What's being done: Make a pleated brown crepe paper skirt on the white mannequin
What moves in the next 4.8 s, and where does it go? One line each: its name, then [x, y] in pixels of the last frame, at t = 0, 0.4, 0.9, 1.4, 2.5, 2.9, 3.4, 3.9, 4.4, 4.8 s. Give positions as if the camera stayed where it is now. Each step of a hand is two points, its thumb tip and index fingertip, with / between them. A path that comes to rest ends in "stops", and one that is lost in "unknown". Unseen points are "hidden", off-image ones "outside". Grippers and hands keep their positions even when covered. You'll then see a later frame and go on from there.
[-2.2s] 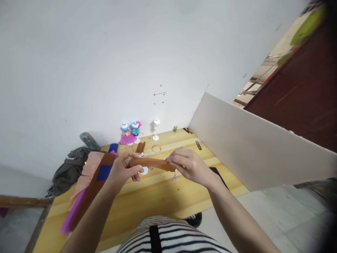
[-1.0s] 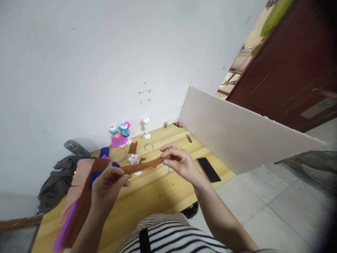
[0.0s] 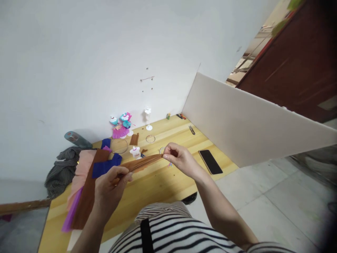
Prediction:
pleated brown crepe paper strip: [142, 162] [142, 162] [141, 159] [137, 160] [136, 160] [135, 161] [135, 158] [135, 159] [134, 161] [134, 158]
left hand: [129, 173]/[128, 177] [127, 174]/[126, 177] [124, 171]/[122, 174] [121, 171]/[119, 174] [118, 172]/[115, 169] [116, 170]/[111, 166] [116, 169]/[115, 165] [117, 171]/[112, 170] [115, 171]/[113, 166] [116, 170]/[115, 167]
right hand: [162, 155]/[167, 158] [161, 153]/[166, 154] [158, 157]/[161, 154] [153, 154]/[152, 146] [154, 159]/[159, 157] [155, 156]/[158, 154] [155, 153]/[155, 152] [155, 156]/[160, 156] [155, 155]/[153, 153] [154, 154]/[155, 153]

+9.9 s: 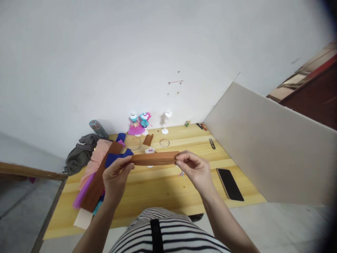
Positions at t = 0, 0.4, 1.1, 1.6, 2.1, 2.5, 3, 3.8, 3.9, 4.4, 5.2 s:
pleated brown crepe paper strip: [154, 158] [154, 161] [153, 159] [153, 165] [149, 166] [148, 165] [147, 161] [150, 163] [149, 164] [152, 165] [150, 167]
left hand: [132, 164]/[130, 159] [130, 164]/[130, 161] [126, 164]/[126, 162] [128, 166]/[132, 165] [137, 167]/[143, 166] [135, 165]/[140, 164] [131, 167]/[132, 166] [127, 170]/[128, 168] [127, 171]/[128, 169] [130, 169]/[128, 167] [129, 168]/[126, 166]
right hand: [177, 161]/[177, 161] [176, 163]/[180, 167] [173, 173]/[177, 153] [164, 181]/[164, 151] [151, 176]/[145, 158] [157, 172]/[154, 167] [161, 167]/[155, 163] [171, 164]/[172, 163] [171, 162]/[173, 163] [171, 170]/[170, 154] [175, 172]/[171, 169]

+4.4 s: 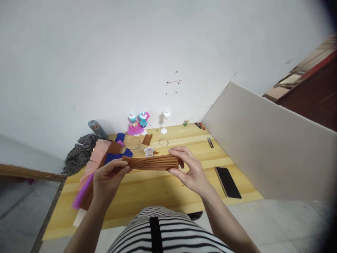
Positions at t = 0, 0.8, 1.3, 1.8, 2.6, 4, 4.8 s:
pleated brown crepe paper strip: [151, 163] [148, 165] [149, 165] [149, 162] [150, 163] [154, 169] [151, 167]
left hand: [129, 167]/[127, 166] [128, 167]/[125, 165] [127, 168]/[125, 166] [126, 170]/[127, 168] [125, 176]/[126, 175] [127, 172]/[127, 170] [137, 165]/[138, 166]
right hand: [170, 168]/[168, 153] [173, 170]/[169, 167] [173, 165]/[169, 159] [175, 162]/[176, 167] [178, 162]/[182, 167] [186, 165]/[184, 151] [155, 175]/[153, 160]

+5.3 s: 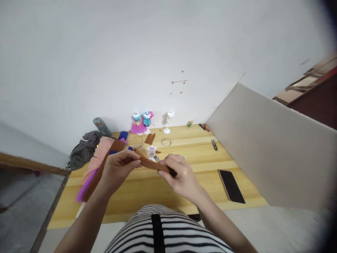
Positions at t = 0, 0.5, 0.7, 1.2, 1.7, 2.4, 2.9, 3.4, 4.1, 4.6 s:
left hand: [140, 162]/[138, 160] [130, 159]/[128, 158] [129, 159]/[126, 158] [128, 161]/[125, 159] [129, 162]/[126, 162] [128, 165]/[127, 164] [122, 168]/[121, 167] [122, 170]/[120, 170] [129, 170]/[127, 169] [127, 166]/[126, 166]
right hand: [161, 168]/[159, 167] [170, 164]/[164, 161] [170, 163]/[167, 159] [172, 161]/[169, 160] [170, 156]/[171, 156] [173, 157]/[178, 162] [175, 163]/[179, 161] [178, 166]/[182, 169] [182, 165]/[186, 168] [181, 165]/[185, 168]

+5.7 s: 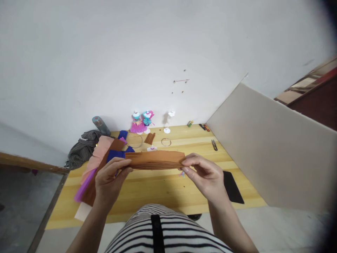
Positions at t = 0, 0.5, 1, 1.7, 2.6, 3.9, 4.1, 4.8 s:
pleated brown crepe paper strip: [156, 160] [154, 160] [154, 160] [154, 160] [155, 165] [146, 158] [147, 158] [131, 169]
left hand: [130, 168]/[131, 162] [128, 166]/[127, 161] [129, 166]/[127, 165] [129, 166]/[130, 159] [129, 166]/[131, 166] [149, 155]/[148, 154] [149, 155]/[150, 154] [133, 166]/[133, 163]
right hand: [184, 167]/[183, 167] [182, 166]/[182, 169] [181, 166]/[182, 168] [181, 163]/[178, 161] [185, 165]/[179, 166] [165, 170]/[157, 168] [166, 173]/[159, 168] [156, 162]/[154, 159]

